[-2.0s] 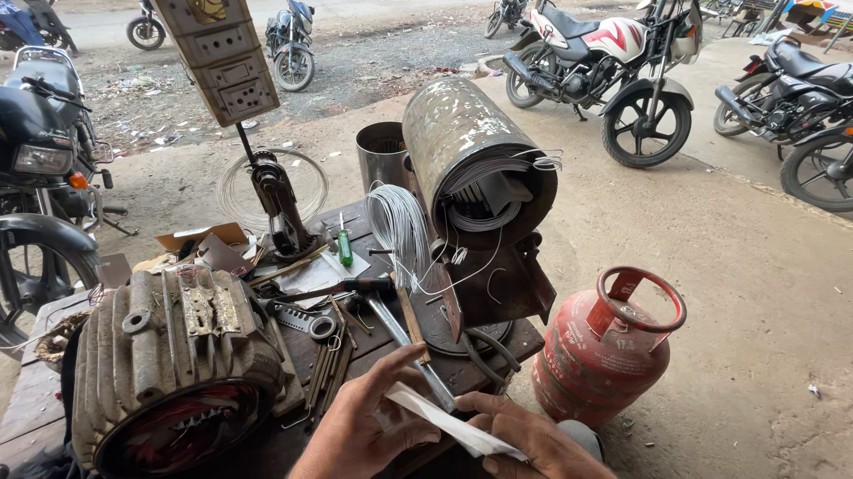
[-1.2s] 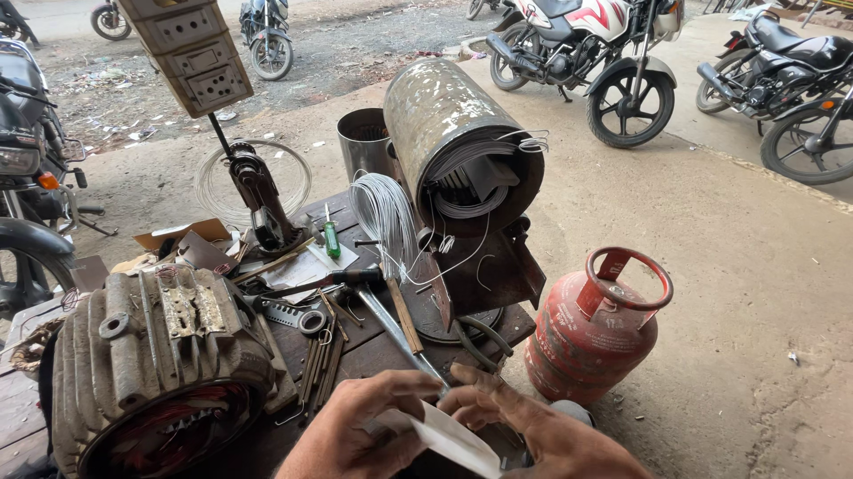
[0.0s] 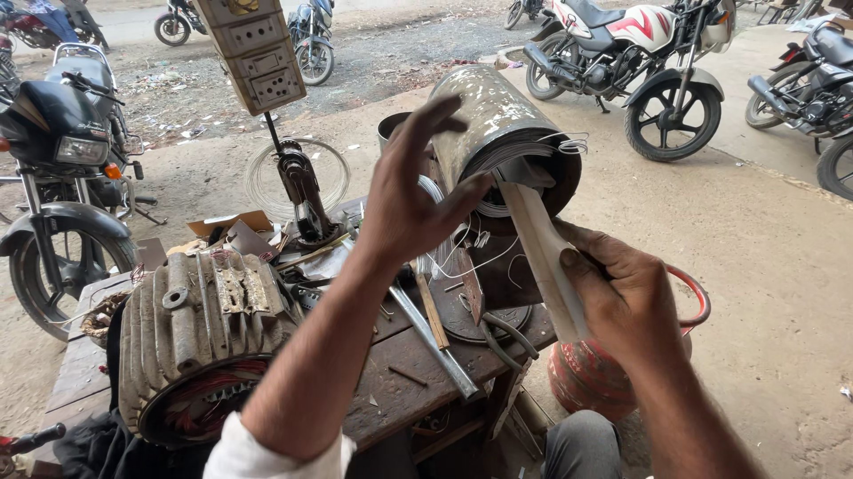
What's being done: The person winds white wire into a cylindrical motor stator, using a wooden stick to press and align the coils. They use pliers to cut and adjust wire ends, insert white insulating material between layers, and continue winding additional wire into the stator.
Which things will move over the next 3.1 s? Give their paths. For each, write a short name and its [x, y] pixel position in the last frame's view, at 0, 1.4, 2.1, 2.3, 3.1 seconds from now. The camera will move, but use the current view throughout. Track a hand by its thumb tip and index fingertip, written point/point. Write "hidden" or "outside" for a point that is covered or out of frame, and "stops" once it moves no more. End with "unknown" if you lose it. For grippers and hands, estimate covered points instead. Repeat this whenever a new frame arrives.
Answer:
white insulating strip: [544, 259] [534, 256] [521, 248] [519, 238] [521, 219]
cylindrical motor stator with chipped paint: [507, 140] [506, 145] [495, 139] stops
left hand: [484, 181]/[460, 101] [486, 186]/[473, 97] [425, 106]/[397, 67] [434, 52]/[392, 50] [459, 31]/[471, 72]
right hand: [571, 260]/[560, 230] [558, 245]/[538, 217] [542, 238]/[529, 221] [536, 227]/[524, 208] [539, 224]/[544, 205]

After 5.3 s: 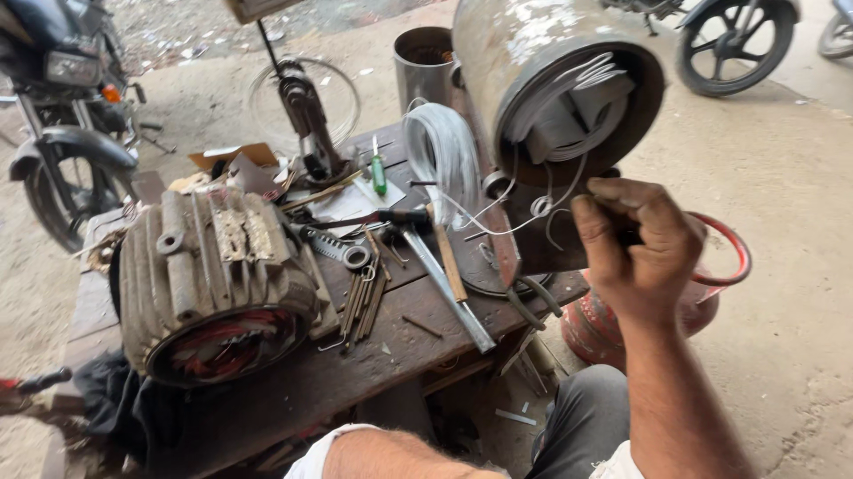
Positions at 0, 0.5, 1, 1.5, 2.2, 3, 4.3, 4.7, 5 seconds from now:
dark metal swivel stand: [544, 233] [541, 230] [543, 227] [575, 209] [577, 214] [564, 222] [646, 242] stops
white wire coil: [440, 162] [440, 162] [440, 162] [440, 162] [436, 185] [363, 217] [641, 416] [690, 429] [646, 322]
right hand: [584, 201]/[599, 195] [590, 201]/[607, 196] [599, 193]/[615, 189] [659, 160]/[669, 161] [648, 174]/[659, 171] [632, 179]/[646, 176] [672, 400]/[685, 370] [780, 408]/[802, 377] [713, 330]/[727, 284]

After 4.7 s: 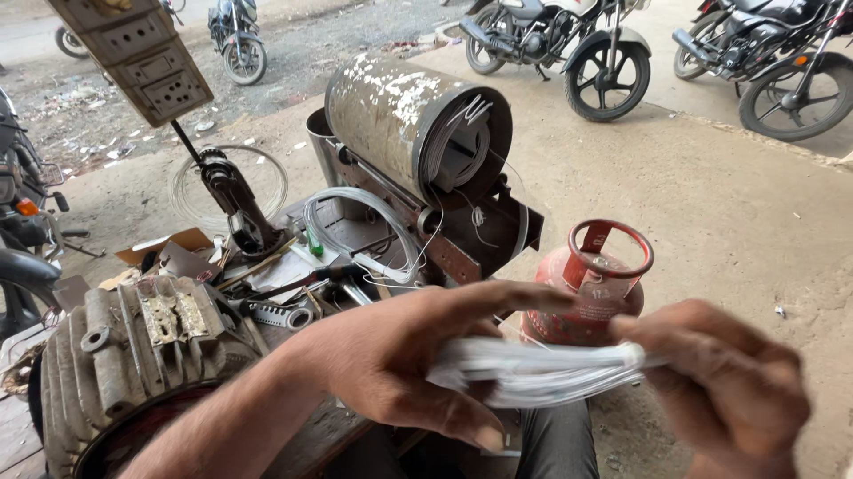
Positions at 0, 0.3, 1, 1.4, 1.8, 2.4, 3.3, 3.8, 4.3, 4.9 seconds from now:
dark metal swivel stand: [469, 237] [469, 237] [469, 237] [469, 237] [469, 237] [469, 237] [469, 237] [491, 235] [460, 252] [460, 252]
white wire coil: [540, 373] [523, 309] [509, 343] [483, 306] [508, 296] [506, 290] [482, 318] [449, 323] [414, 330] [409, 323]
left hand: [495, 434]/[567, 287] [442, 248]/[462, 219] [498, 292]/[505, 235] [448, 259]/[443, 196] [499, 322]/[521, 236] [529, 324]/[533, 233] [449, 263]/[481, 211] [402, 236]/[441, 186] [357, 237]/[435, 189] [368, 222]/[438, 182]
right hand: [634, 350]/[634, 320] [592, 306]/[591, 266] [518, 318]/[506, 272] [549, 279]/[541, 260] [569, 250]/[554, 229] [509, 401]/[561, 245] [591, 306]/[585, 246] [516, 224]/[546, 186] [496, 243]/[496, 220] [496, 221]/[471, 214]

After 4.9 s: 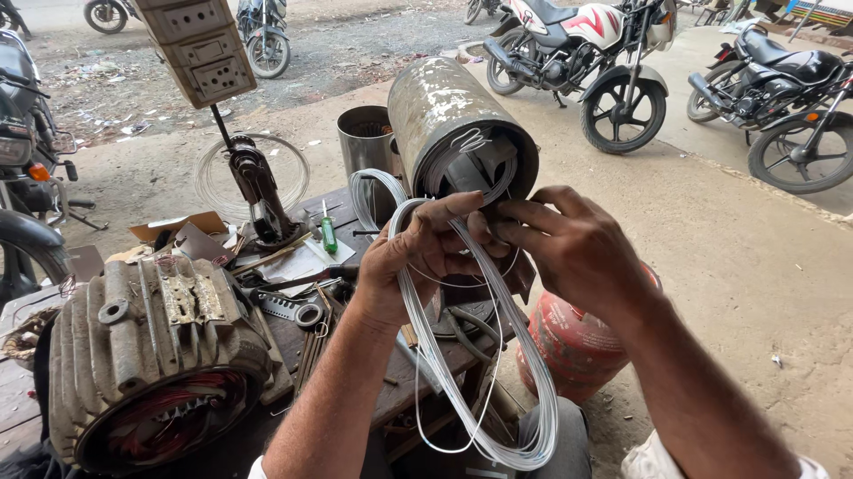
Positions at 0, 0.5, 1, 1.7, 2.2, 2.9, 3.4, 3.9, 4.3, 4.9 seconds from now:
white wire coil: [473, 335] [479, 325] [520, 336] [558, 286] [513, 262] [493, 256] [494, 253] [496, 249] [503, 243] [504, 244]
left hand: [409, 228]/[477, 196] [416, 222]/[477, 190] [453, 216]/[522, 198] [493, 290]/[467, 226] [460, 307]/[472, 261] [439, 254]/[434, 231] [450, 260]/[434, 196] [465, 260]/[456, 230] [459, 254]/[455, 204] [467, 256]/[465, 220]
right hand: [525, 241]/[501, 231] [545, 204]/[518, 199] [502, 287]/[529, 250] [548, 215]/[557, 213] [514, 200]/[518, 186] [493, 195]/[494, 186] [495, 196]/[497, 186] [485, 188]/[500, 171] [495, 175]/[513, 171] [484, 172]/[514, 176]

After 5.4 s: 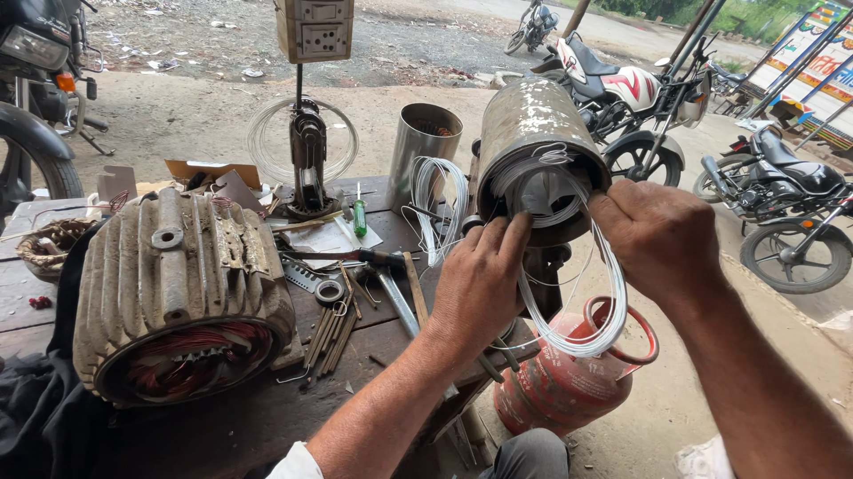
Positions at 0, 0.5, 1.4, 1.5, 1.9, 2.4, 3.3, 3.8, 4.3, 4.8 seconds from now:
dark metal swivel stand: [540, 282] [540, 282] [531, 282] [524, 277] [504, 274] stops
white wire coil: [570, 271] [561, 258] [552, 265] [549, 266] [545, 272] [547, 273] [531, 261] [538, 254] [529, 260] [519, 247]
left hand: [516, 267]/[523, 214] [520, 193]/[498, 118] [528, 166]/[590, 103] [504, 194]/[568, 136] [485, 236]/[532, 181] [506, 226]/[546, 187] [491, 224]/[524, 186] [491, 232]/[546, 191] [501, 243]/[527, 216] [483, 227]/[504, 212]
right hand: [602, 213]/[606, 214] [579, 209]/[592, 205] [573, 230]/[580, 224] [571, 236]/[580, 231] [562, 240]/[576, 232] [560, 262]/[579, 247] [554, 255]/[571, 252] [540, 262]/[561, 215] [532, 283]/[558, 242] [556, 249]/[554, 235]

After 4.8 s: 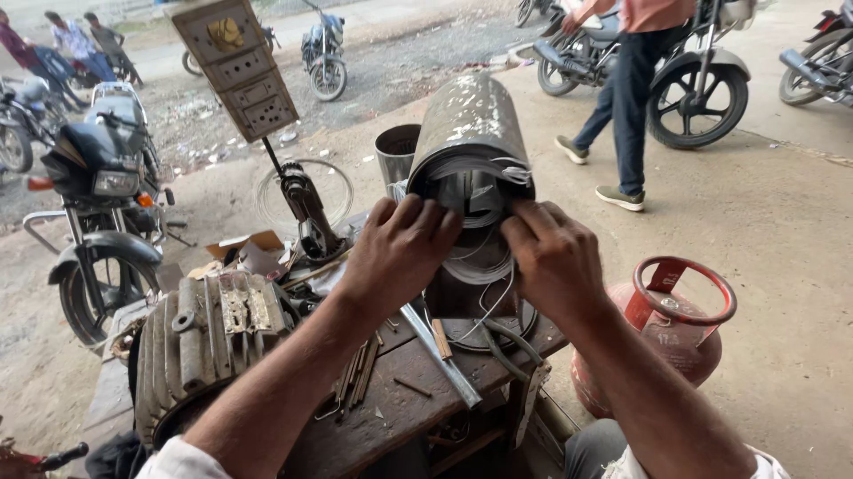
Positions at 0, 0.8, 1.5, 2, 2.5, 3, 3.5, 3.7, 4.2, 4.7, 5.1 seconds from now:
dark metal swivel stand: [473, 279] [473, 279] [473, 279] [473, 279] [473, 279] [473, 279] [480, 230] [476, 233] [469, 274] stops
white wire coil: [475, 247] [466, 237] [476, 228] [464, 214] [450, 210] [462, 212] hidden hidden hidden hidden hidden
left hand: [437, 237]/[449, 217] [433, 218]/[451, 203] [457, 231]/[470, 220] [428, 212]/[407, 159] [422, 236]/[381, 150] [425, 255]/[373, 166] [350, 249]/[301, 191] [404, 277]/[357, 218] [503, 332]/[496, 286] [454, 172]/[368, 134] [456, 189]/[394, 119]
right hand: [520, 237]/[512, 224] [513, 240]/[497, 224] [503, 229]/[507, 221] [510, 254]/[512, 231] [490, 227]/[469, 209] [485, 283]/[531, 229] [680, 220]/[714, 206] [675, 246]/[692, 243] [566, 262]/[572, 245] [491, 210]/[475, 199] [478, 240]/[476, 214]

